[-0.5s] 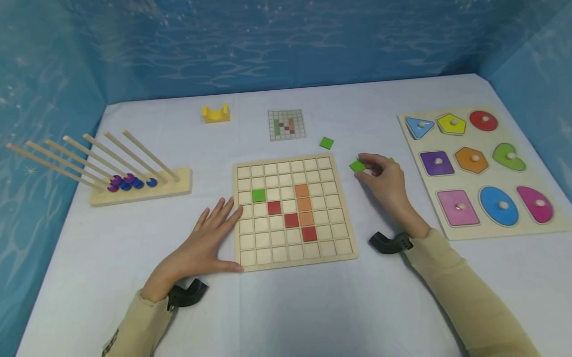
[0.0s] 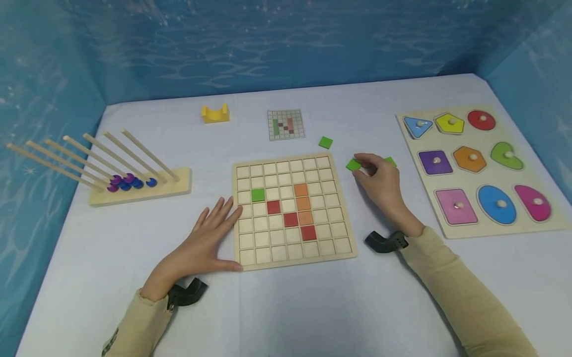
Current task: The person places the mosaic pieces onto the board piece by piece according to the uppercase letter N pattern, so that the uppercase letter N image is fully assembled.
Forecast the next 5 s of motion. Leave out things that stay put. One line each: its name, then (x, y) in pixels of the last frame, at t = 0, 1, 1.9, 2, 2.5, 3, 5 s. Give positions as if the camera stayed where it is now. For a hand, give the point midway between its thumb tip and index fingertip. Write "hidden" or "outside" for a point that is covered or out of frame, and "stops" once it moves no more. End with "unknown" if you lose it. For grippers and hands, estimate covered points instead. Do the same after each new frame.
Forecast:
green square mosaic tile: (354, 166) (332, 169) (259, 206) (259, 207) (259, 209) stops
right hand: (364, 164) (341, 167) (268, 206) (267, 207) (266, 209) (275, 195) (335, 141)

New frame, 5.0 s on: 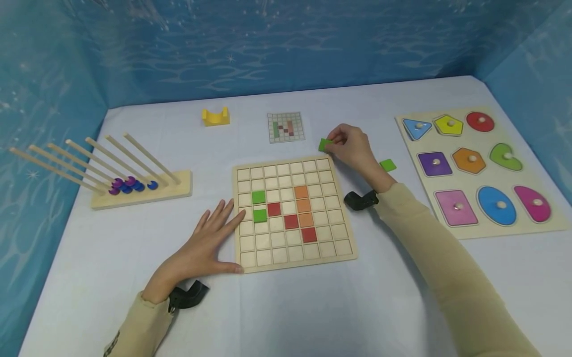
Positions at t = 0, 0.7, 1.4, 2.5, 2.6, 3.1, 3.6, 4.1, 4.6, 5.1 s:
green square mosaic tile: (324, 145) (258, 213) (258, 221) (261, 226) stops
green square mosaic tile: (388, 165) (388, 165) (388, 165) (388, 165) (388, 165) (388, 165) (388, 164) (384, 167) (381, 169) (319, 187)
right hand: (335, 143) (269, 212) (267, 218) (276, 217) (283, 209) (376, 155) (398, 163) (393, 166) (393, 164) (334, 183)

